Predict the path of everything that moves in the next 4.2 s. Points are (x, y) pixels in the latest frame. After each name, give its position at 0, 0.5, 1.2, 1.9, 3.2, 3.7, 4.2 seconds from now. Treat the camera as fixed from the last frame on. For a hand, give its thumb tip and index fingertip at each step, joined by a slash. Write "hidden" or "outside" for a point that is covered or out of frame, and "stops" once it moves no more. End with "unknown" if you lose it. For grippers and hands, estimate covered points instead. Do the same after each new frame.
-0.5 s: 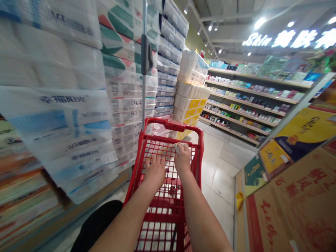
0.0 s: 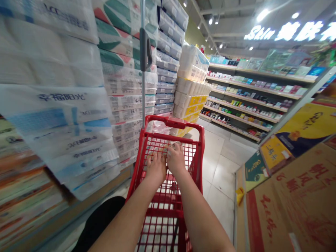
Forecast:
crumpled white cleaning cloth: (173, 146) (172, 147) (168, 150) (173, 145) (176, 144) (167, 151) (186, 143)
right hand: (173, 153)/(168, 146) (172, 153)/(169, 145) (172, 153)/(167, 147) (174, 152)/(169, 145) (174, 153)/(170, 146) (168, 155)/(162, 149) (185, 150)/(186, 140)

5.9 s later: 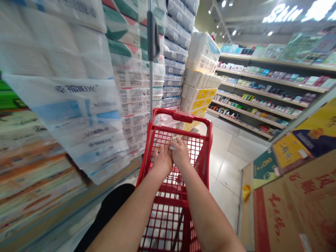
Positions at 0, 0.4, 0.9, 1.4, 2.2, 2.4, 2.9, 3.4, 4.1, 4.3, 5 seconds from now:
crumpled white cleaning cloth: (174, 143) (196, 137) (174, 142) (194, 137) (174, 143) (186, 136) (187, 136) (176, 142) (196, 137) (189, 140) (195, 136)
right hand: (174, 149)/(170, 142) (194, 143)/(196, 133) (174, 149)/(169, 143) (193, 143)/(196, 132) (174, 148)/(170, 140) (185, 143)/(185, 132) (185, 145)/(182, 136) (175, 147)/(171, 143) (193, 143)/(192, 136) (188, 145)/(185, 140) (192, 141)/(197, 132)

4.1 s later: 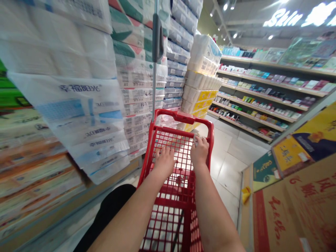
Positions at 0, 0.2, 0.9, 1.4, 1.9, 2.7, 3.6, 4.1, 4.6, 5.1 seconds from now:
crumpled white cleaning cloth: (197, 139) (190, 141) (197, 137) (176, 144) (195, 141) (190, 140) (179, 146) (174, 149) (183, 145) (177, 147)
right hand: (194, 144)/(193, 137) (189, 146)/(187, 141) (194, 142)/(198, 133) (176, 149)/(173, 143) (194, 144)/(194, 137) (191, 146)/(193, 134) (180, 148)/(177, 142) (175, 152)/(170, 143) (189, 142)/(186, 137) (177, 147)/(175, 141)

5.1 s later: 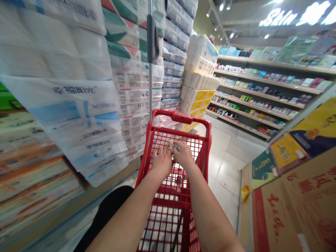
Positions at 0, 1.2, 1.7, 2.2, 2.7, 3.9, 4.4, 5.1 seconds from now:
crumpled white cleaning cloth: (175, 148) (183, 157) (177, 151) (180, 152) (178, 153) (178, 153) (185, 152) (176, 154)
left hand: (171, 159)/(170, 151) (170, 163)/(171, 144) (168, 157)/(171, 145) (170, 153)/(173, 145) (170, 153)/(173, 146) stops
right hand: (175, 148)/(173, 142) (186, 161)/(181, 154) (178, 157)/(175, 149) (179, 155)/(177, 155) (182, 159)/(176, 153) (180, 159)/(177, 154) (184, 157)/(181, 151) (175, 159)/(172, 154)

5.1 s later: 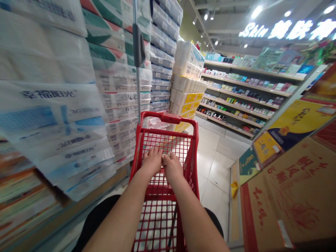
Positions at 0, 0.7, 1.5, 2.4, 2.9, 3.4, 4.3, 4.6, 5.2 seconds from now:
crumpled white cleaning cloth: (166, 157) (165, 159) (170, 155) (166, 159) (166, 151) (163, 153) (162, 147) (161, 152) (157, 150)
left hand: (160, 159)/(162, 151) (160, 157)/(161, 154) (157, 156)/(161, 152) (159, 156)/(162, 151) (170, 153)/(164, 147) (159, 157)/(161, 150) (156, 156)/(164, 148) (155, 163)/(165, 152) (156, 164)/(163, 152)
right hand: (165, 163)/(163, 158) (166, 165)/(164, 162) (171, 160)/(167, 155) (168, 163)/(164, 159) (166, 153)/(166, 149) (173, 157)/(172, 155) (170, 166)/(171, 160) (170, 167)/(170, 161) (167, 168)/(169, 163)

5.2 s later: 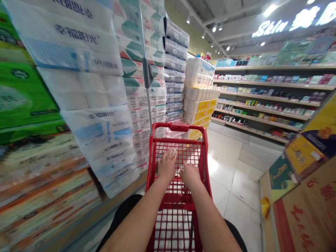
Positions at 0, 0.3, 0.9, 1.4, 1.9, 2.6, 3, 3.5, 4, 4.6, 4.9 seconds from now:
crumpled white cleaning cloth: (172, 153) (169, 152) (175, 153) (173, 153) (181, 157) (169, 150) (173, 156) (174, 152) (176, 163) (179, 171) (178, 171)
left hand: (172, 166)/(178, 155) (169, 163)/(174, 150) (172, 164)/(179, 154) (174, 165)/(180, 154) (176, 169)/(186, 159) (176, 161)/(177, 152) (172, 161)/(175, 149) (174, 164)/(179, 153) (172, 174)/(177, 161) (172, 188)/(184, 174) (175, 188)/(182, 175)
right hand: (182, 170)/(183, 166) (181, 168)/(184, 164) (182, 168)/(185, 164) (183, 168)/(184, 164) (183, 169)/(184, 165) (183, 168)/(185, 163) (183, 168)/(185, 163) (185, 165)/(187, 160) (187, 167)/(189, 162) (191, 179)/(193, 167) (192, 179)/(193, 168)

